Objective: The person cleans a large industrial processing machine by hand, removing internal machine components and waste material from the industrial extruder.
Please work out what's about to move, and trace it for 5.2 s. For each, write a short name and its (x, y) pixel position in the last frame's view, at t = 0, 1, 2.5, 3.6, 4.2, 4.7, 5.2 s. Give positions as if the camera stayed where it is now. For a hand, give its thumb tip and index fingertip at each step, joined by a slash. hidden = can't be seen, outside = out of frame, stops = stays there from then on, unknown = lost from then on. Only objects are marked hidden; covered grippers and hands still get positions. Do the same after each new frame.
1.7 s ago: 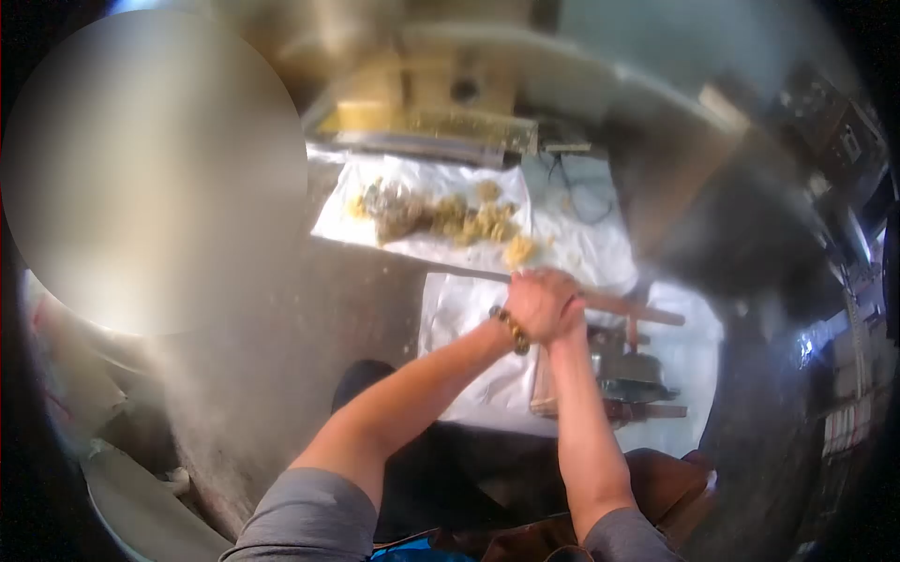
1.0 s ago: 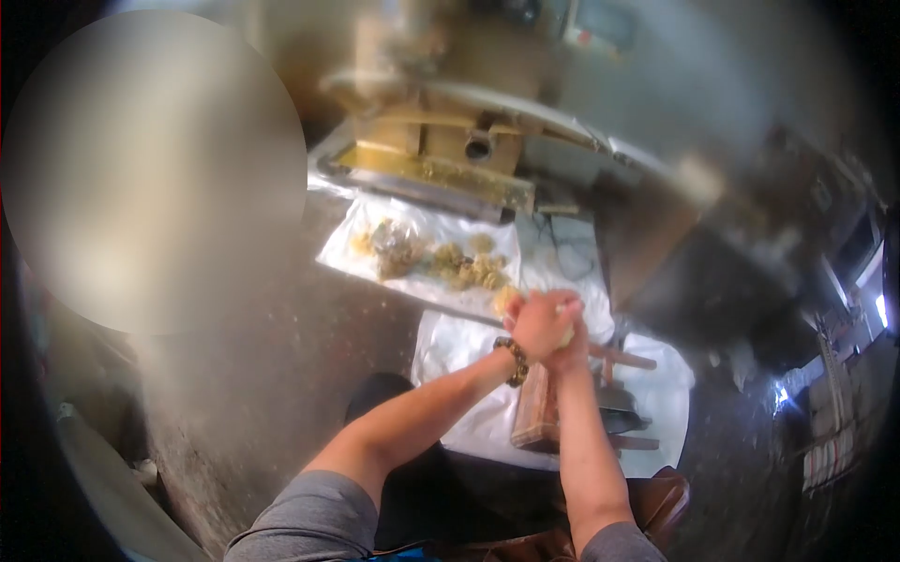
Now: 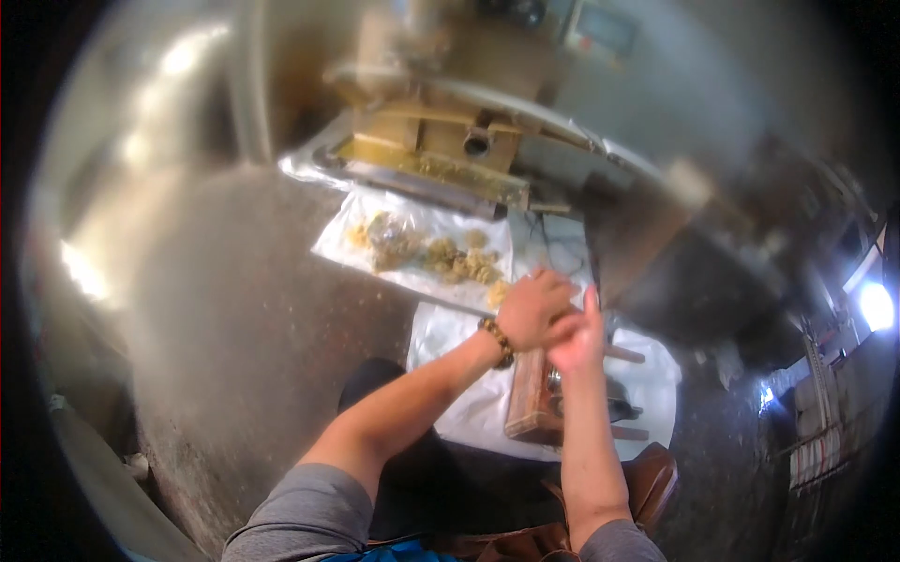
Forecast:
yellow dough lump: hidden (553, 315) hidden (568, 316) (496, 264) (504, 266) (513, 292)
left hand: (578, 323)/(576, 291) (549, 264)/(571, 278) (593, 325)/(586, 283) (588, 333)/(583, 287) (500, 238)/(502, 249) (511, 273)/(499, 270) (518, 300)/(519, 281)
right hand: (596, 287)/(554, 281) (578, 286)/(543, 279) (586, 313)/(563, 304) (588, 306)/(574, 300) (611, 283)/(602, 291) (649, 345)/(646, 347) (671, 359)/(666, 363)

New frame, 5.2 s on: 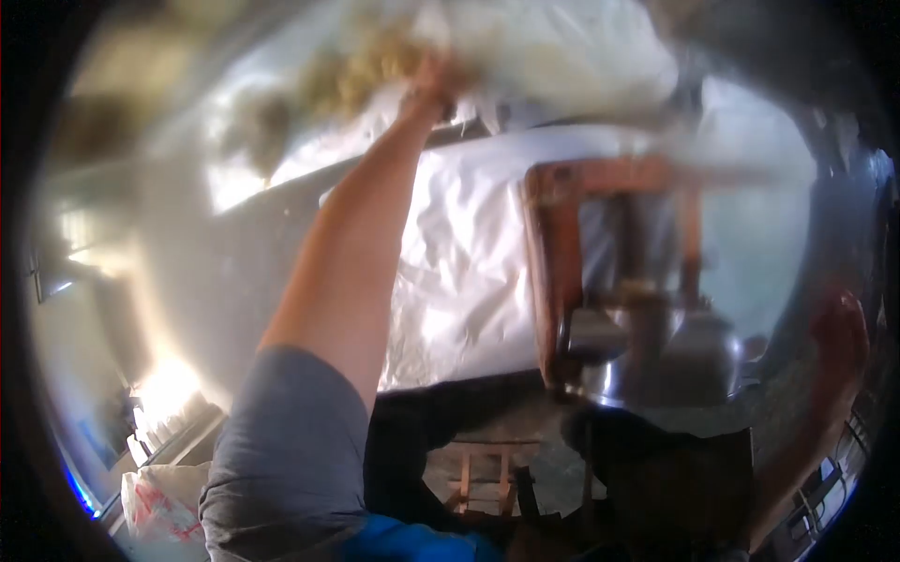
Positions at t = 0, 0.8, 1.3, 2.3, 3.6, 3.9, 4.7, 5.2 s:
yellow dough lump: (458, 70) (439, 80) stops
left hand: (475, 79)/(461, 42) (281, 488)/(262, 459) unknown

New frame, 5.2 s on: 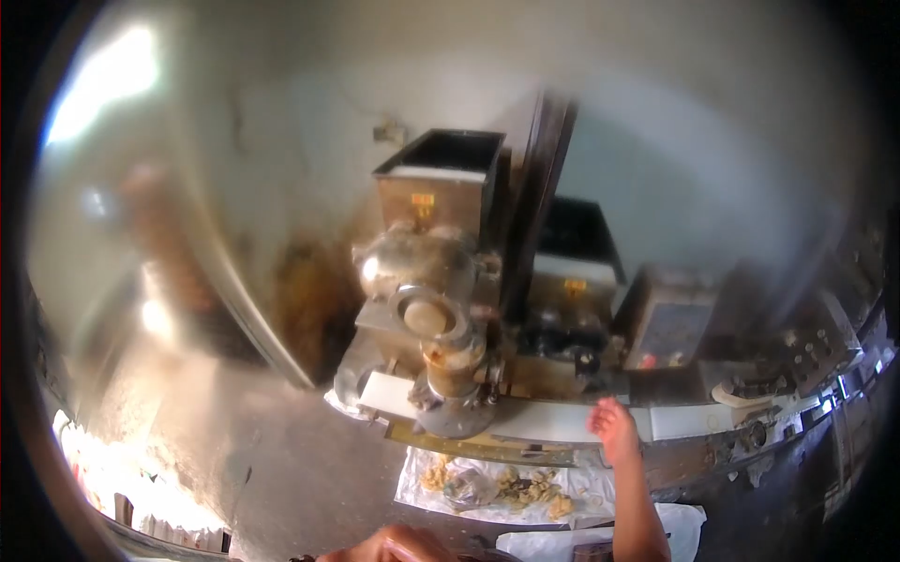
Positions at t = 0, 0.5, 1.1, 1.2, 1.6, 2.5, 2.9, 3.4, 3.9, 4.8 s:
black auger screw: (586, 364) (578, 356) (581, 359) (580, 362) (584, 367) (594, 377) (590, 376) (592, 388) (596, 398) (586, 448)
left hand: outside (306, 522)/(311, 514) (322, 525)/(321, 520) (327, 525)/(328, 522) (366, 512)/(370, 509) (510, 419)/(512, 425) (555, 375)/(557, 384) (579, 359)/(588, 366) (598, 397)/(601, 393) (590, 464)/(592, 449)
right hand: (612, 401)/(601, 403) (587, 354)/(581, 360) (576, 357)/(578, 364) (574, 361)/(576, 367) (576, 372)/(576, 377) (582, 396)/(581, 400) (580, 412)/(577, 416) (579, 437)/(571, 443) (572, 472)/(565, 471) (550, 544)/(548, 540)

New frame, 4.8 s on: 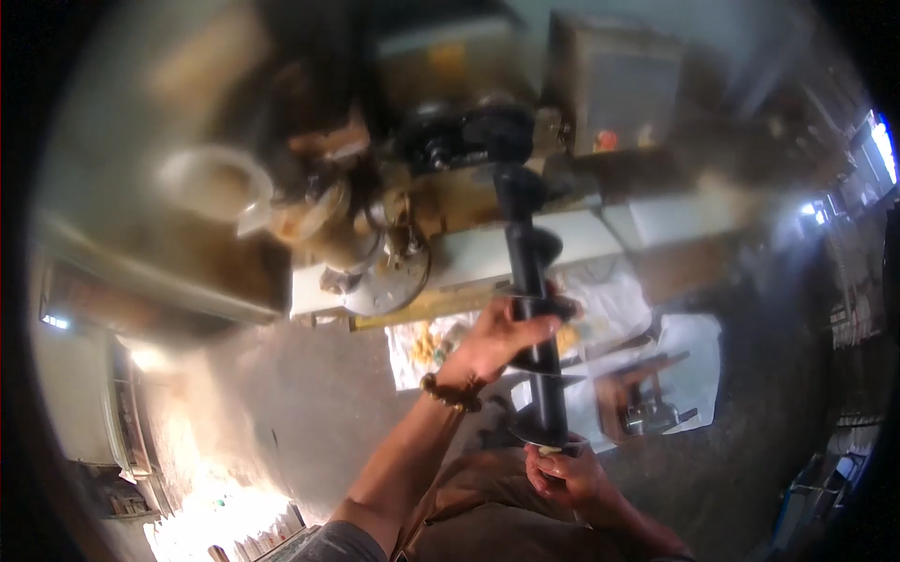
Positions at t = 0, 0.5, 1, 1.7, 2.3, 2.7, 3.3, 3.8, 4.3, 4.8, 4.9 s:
black auger screw: (533, 306) (580, 375) (603, 433) (616, 481) (634, 476) (637, 480) (622, 492) (598, 493) (612, 500) (589, 487) (594, 486)
left hand: (556, 325)/(557, 292) (583, 454)/(594, 420) (615, 461)/(616, 453) (623, 468)/(629, 466) (615, 454)/(624, 453) (621, 462)/(634, 459) (627, 490)/(633, 478) (602, 485)/(608, 483) stops
right hand: (533, 460)/(530, 452) (521, 533)/(526, 521) (596, 528)/(602, 515) (664, 507)/(663, 500) (658, 501)/(661, 488) (654, 498)/(657, 486) (661, 475)/(660, 475) (657, 473)/(660, 464) (646, 520)/(650, 510) (655, 501)/(652, 496) (654, 500)/(652, 494)

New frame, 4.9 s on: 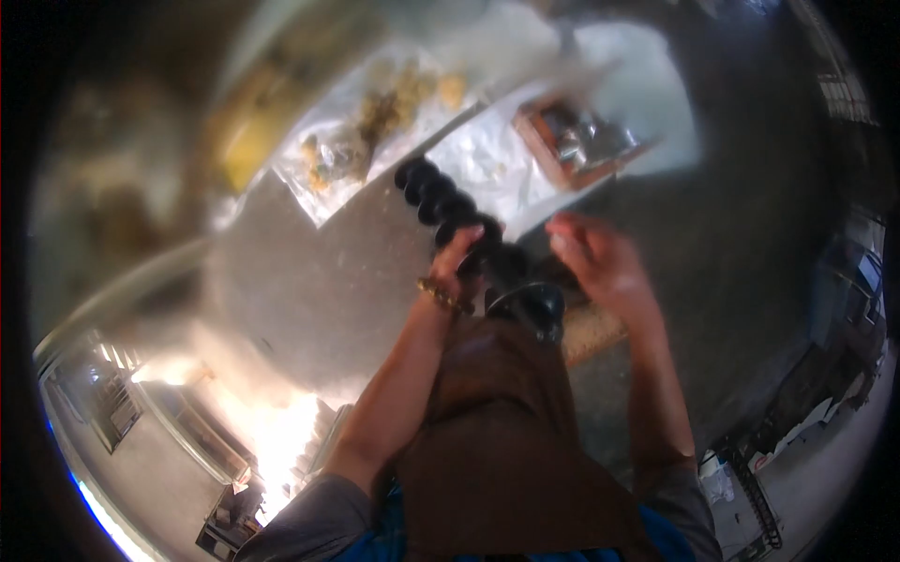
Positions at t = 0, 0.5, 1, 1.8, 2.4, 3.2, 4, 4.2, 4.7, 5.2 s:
black auger screw: (475, 242) (469, 231) (458, 224) (482, 166) (505, 217) (526, 249) (519, 263) (531, 263) (555, 255) (552, 265)
left hand: (476, 230)/(490, 229) (493, 230)/(494, 220) (493, 250)/(490, 237) (489, 271)/(468, 242) (449, 262)/(433, 217) (444, 255)/(452, 214) (477, 191)/(467, 186) (481, 190)/(480, 177) (457, 238)/(447, 228) (436, 211)/(432, 211)
right hand: (556, 245)/(559, 233) (535, 326)/(543, 294) (560, 265)/(568, 242) (438, 180)/(469, 144) (508, 189)/(500, 192) (539, 252)/(525, 241) (539, 280)/(537, 253) (557, 281)/(556, 257) (613, 262)/(607, 234) (609, 280)/(602, 243)

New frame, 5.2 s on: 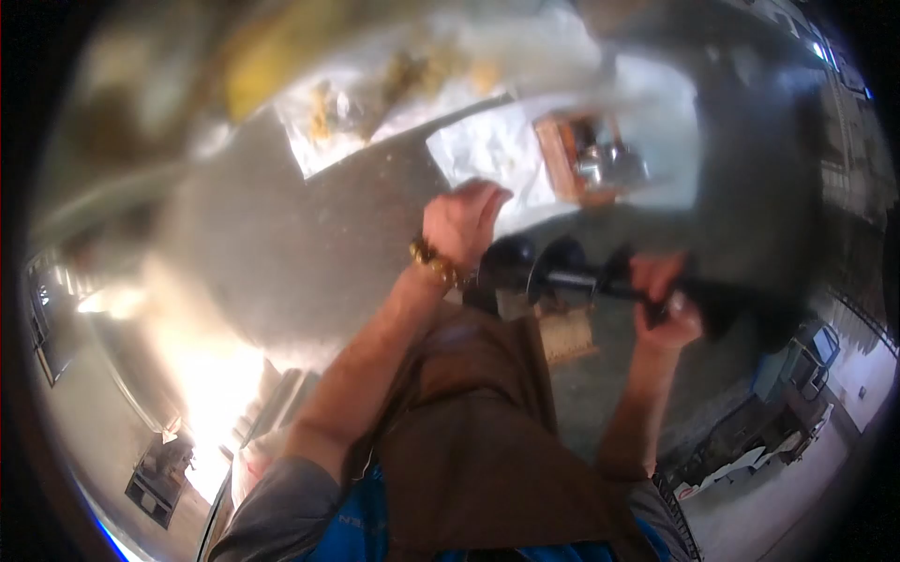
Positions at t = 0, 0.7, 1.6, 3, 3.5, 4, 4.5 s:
black auger screw: (626, 281) (625, 299) (557, 252) (545, 279) (556, 283) (560, 281) (547, 279)
left hand: (505, 197)/(498, 196) (577, 228)/(582, 221) (591, 294)/(551, 224) (517, 278)/(545, 250) (516, 280)/(542, 260) (522, 246)/(530, 237) (550, 206)/(552, 199)
right hand: (677, 306)/(671, 273) (605, 323)/(602, 289) (529, 265)/(541, 234) (533, 295)/(546, 271) (539, 292)/(555, 273) (543, 296)/(559, 267) (546, 297)/(563, 261)

